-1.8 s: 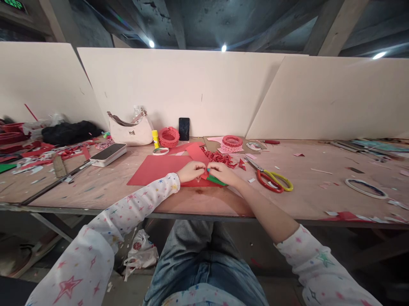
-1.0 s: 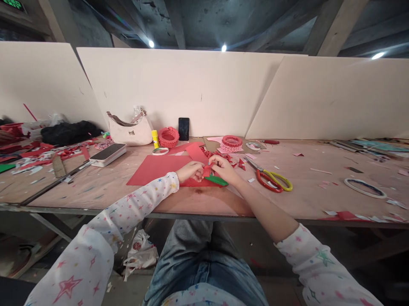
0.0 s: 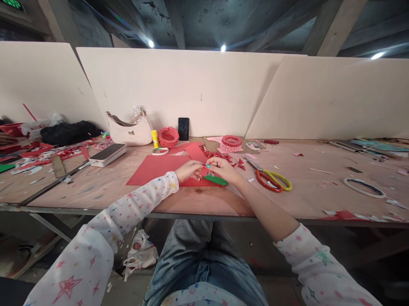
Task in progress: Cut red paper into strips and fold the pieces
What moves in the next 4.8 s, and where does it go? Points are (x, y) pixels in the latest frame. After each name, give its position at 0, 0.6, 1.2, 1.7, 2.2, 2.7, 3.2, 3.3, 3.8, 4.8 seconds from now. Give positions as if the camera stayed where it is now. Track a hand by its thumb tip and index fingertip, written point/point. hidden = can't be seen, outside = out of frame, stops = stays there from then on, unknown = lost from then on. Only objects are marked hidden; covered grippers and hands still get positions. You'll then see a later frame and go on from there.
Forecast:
small red paper strip: (204, 170) (204, 171) (204, 174) (204, 175) (203, 176) (206, 178) (207, 175) (207, 175) (209, 177) (205, 164)
left hand: (207, 165)/(208, 171) (206, 165)/(202, 172) (207, 169)/(200, 175) (204, 170)/(202, 174) (202, 174)/(200, 177) (202, 175)/(200, 179) (203, 173)/(201, 177) (203, 172)/(201, 177) (203, 174)/(204, 177) (205, 169)/(205, 171)

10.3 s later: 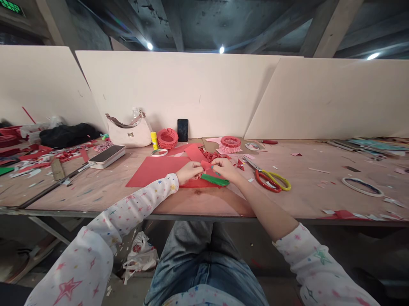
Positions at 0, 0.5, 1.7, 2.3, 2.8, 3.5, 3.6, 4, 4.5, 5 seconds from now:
small red paper strip: (206, 165) (205, 166) (204, 168) (205, 168) (204, 169) (206, 175) (206, 176) (206, 165) stops
left hand: (202, 171)/(202, 173) (203, 162)/(199, 171) (202, 166)/(199, 174) (204, 166)/(201, 173) (202, 166)/(201, 172) (203, 174)/(202, 179) (206, 173)/(202, 179) (205, 164)/(205, 171) (204, 163)/(200, 171) (206, 165)/(201, 174)
right hand: (215, 168)/(215, 170) (209, 165)/(206, 166) (208, 165)/(207, 168) (208, 165)/(207, 164) (209, 167)/(205, 166) (206, 169)/(205, 167) (206, 169)/(205, 167) (206, 167)/(207, 171) (209, 163)/(209, 169) (207, 166)/(209, 171)

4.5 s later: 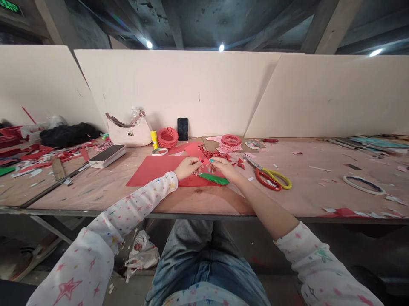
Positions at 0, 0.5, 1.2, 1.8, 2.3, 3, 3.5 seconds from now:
left hand: (205, 161)/(201, 170) (207, 164)/(202, 173) (206, 164)/(205, 170) (202, 166)/(206, 171) (203, 169)/(208, 174) (206, 168)/(205, 175) (202, 168)/(201, 175)

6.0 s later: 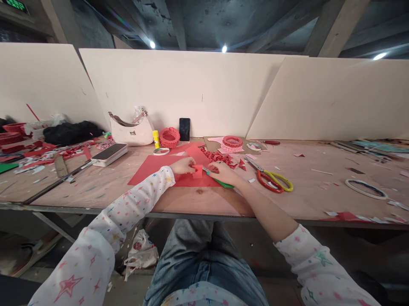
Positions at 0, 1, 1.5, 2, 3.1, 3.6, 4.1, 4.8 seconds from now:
small red paper strip: (198, 172) (207, 162) (211, 172) stops
left hand: (198, 172)/(195, 167) (207, 168)/(209, 170) (206, 174)/(212, 178) (209, 165)/(208, 167) (209, 165)/(204, 169) stops
right hand: (209, 173)/(206, 169) (212, 162)/(211, 160) (210, 165)/(210, 159) (209, 167)/(209, 162) (209, 167)/(207, 165) (209, 167)/(207, 166) (209, 167)/(208, 166) (210, 164)/(209, 167)

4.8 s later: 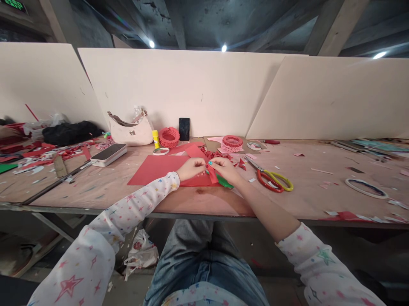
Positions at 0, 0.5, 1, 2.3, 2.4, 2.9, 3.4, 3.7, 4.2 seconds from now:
small red paper strip: (212, 173) (212, 171) (211, 168) (205, 163) (206, 162) (206, 161) (205, 160) (206, 159) (208, 173)
left hand: (208, 167)/(204, 171) (207, 165)/(203, 170) (205, 163)/(202, 167) (202, 156)/(203, 162) (202, 155)/(205, 160) (205, 159)/(204, 165) (204, 156)/(203, 165) (204, 157)/(202, 165) (208, 166)/(203, 172)

